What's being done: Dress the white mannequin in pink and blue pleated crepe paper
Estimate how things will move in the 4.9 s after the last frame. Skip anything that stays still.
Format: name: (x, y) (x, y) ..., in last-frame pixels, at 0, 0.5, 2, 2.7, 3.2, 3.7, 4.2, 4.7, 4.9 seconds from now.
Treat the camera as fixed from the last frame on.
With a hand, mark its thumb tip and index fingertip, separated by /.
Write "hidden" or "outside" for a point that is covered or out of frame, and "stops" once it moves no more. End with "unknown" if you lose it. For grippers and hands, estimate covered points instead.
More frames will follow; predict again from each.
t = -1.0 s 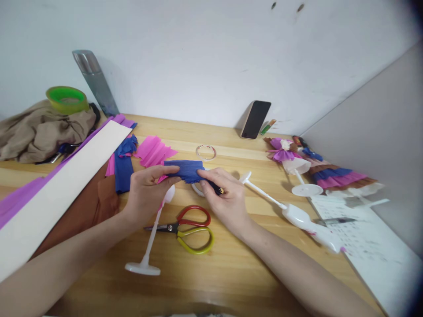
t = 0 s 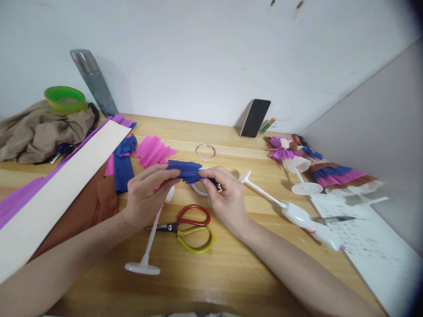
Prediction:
blue pleated crepe paper: (188, 172) (190, 174) (188, 178) (194, 182) (196, 178) (186, 177) (188, 182) (188, 187) (190, 191)
left hand: (177, 178)/(181, 176) (178, 176)/(179, 176) (185, 179)/(177, 174) (199, 192)/(196, 192) (197, 188)/(193, 185) (198, 193)/(191, 188) (192, 185)/(188, 185) (196, 190)/(193, 188) (198, 195)/(193, 194)
right hand: (205, 178)/(196, 177) (203, 179)/(198, 180) (202, 178)/(197, 180) (198, 182)/(199, 182) (198, 181)/(199, 179) (192, 187)/(192, 186) (192, 189)/(191, 185) (199, 183)/(194, 179) (192, 189)/(197, 190)

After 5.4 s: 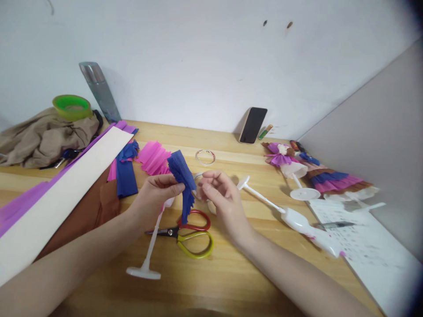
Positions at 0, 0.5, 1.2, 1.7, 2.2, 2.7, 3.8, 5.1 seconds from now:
blue pleated crepe paper: (186, 183) (185, 183) (189, 185) (195, 178) (196, 178) (198, 177) (194, 179) (191, 179)
left hand: (191, 187)/(189, 184) (194, 194)/(188, 196) (196, 196)/(187, 194) (173, 181)/(175, 155) (182, 186)/(186, 181) (187, 193)/(188, 171) (185, 181)/(181, 179) (179, 178)/(180, 171)
right hand: (202, 184)/(204, 180) (194, 195)/(195, 191) (204, 190)/(197, 193) (208, 182)/(204, 185) (209, 181)/(205, 183) (210, 180)/(208, 181) (203, 186)/(202, 188) (204, 182)/(193, 176)

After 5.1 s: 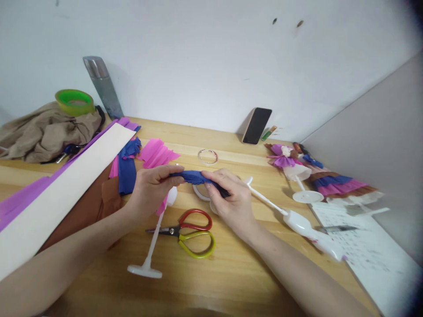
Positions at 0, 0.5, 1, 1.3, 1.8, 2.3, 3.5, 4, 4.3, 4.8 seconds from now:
blue pleated crepe paper: (195, 178) (198, 182) (199, 182) (201, 177) (192, 191) (190, 205) (199, 198) (194, 197) (192, 195) (199, 191)
left hand: (183, 177)/(183, 170) (186, 182)/(188, 175) (186, 179)/(181, 177) (191, 188)/(189, 173) (199, 195)/(198, 190) (204, 203)/(185, 209) (203, 206)/(197, 216) (205, 202)/(190, 210) (199, 198)/(189, 204) (197, 193)/(196, 182)
right hand: (209, 182)/(198, 176) (210, 182)/(205, 183) (210, 182)/(203, 176) (210, 182)/(212, 165) (193, 195)/(196, 179) (187, 197)/(188, 194) (196, 190)/(200, 197) (210, 179)/(194, 188) (192, 192)/(192, 192) (195, 189)/(200, 191)

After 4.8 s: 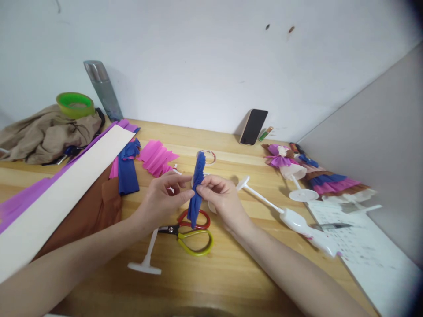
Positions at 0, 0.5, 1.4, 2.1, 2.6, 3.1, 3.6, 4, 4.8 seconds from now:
blue pleated crepe paper: (197, 189) (189, 192) (188, 186) (187, 187) (186, 187) (172, 171) (165, 161) (185, 165) (202, 193)
red and yellow scissors: (185, 231) (185, 231) (185, 231) (185, 231) (185, 231) (183, 235) (234, 203) (223, 171) (225, 176)
left hand: (195, 192)/(194, 181) (192, 186)/(186, 188) (189, 177)/(181, 185) (189, 177)/(182, 186) (187, 176)/(180, 183) (176, 163)/(169, 172) (167, 154)/(160, 163) (185, 161)/(181, 166) (209, 184)/(204, 189)
right hand: (193, 187)/(198, 189) (195, 183)/(194, 192) (195, 187)/(201, 190) (194, 185)/(199, 192) (198, 179)/(200, 192) (199, 230)/(187, 231) (239, 210)/(216, 193) (203, 182)/(218, 166) (200, 185)/(218, 169)

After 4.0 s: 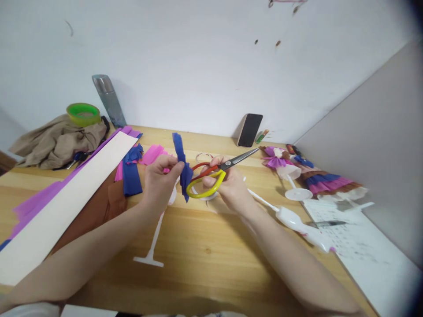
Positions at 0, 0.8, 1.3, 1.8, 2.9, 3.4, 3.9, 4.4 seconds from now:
blue pleated crepe paper: (184, 167) (200, 192) (199, 194) (172, 157) (180, 172) (190, 182) (192, 184) (192, 186)
red and yellow scissors: (217, 172) (219, 176) (220, 175) (205, 187) (202, 225) stops
left hand: (184, 164)/(180, 169) (206, 184)/(201, 189) (206, 187)/(201, 192) (178, 154)/(173, 166) (190, 164)/(181, 174) (198, 182)/(189, 186) (200, 183)/(192, 188) (168, 167)/(162, 175)
right hand: (200, 182)/(214, 167) (198, 184)/(214, 170) (202, 178)/(213, 168) (190, 193)/(196, 181) (203, 218)/(203, 217) (192, 191)/(192, 183) (192, 188)/(194, 177) (192, 187)/(194, 182)

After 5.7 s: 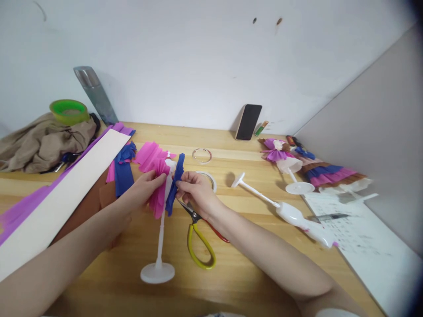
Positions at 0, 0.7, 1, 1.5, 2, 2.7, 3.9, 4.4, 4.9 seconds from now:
blue pleated crepe paper: (174, 185) (181, 181) (177, 186) (176, 187) (176, 188) (175, 188) (188, 191) (192, 194) (185, 195)
white mannequin with pink crepe paper: (163, 195) (165, 193) (164, 196) (163, 198) (160, 200) (159, 198) (174, 182) (177, 184) (173, 189)
left hand: (173, 174)/(170, 176) (179, 174)/(174, 176) (180, 175)/(176, 177) (183, 185)/(176, 182) (183, 184)/(177, 181) (182, 180)/(174, 182) (193, 199)/(180, 190) (194, 201)/(184, 195) (182, 197)/(190, 194)
right hand: (174, 183)/(181, 184) (178, 181)/(186, 183) (172, 184)/(185, 185) (171, 185)/(186, 187) (176, 180)/(187, 190) (180, 176)/(187, 192) (194, 179)/(192, 188) (200, 192)/(193, 182) (206, 166)/(203, 166)

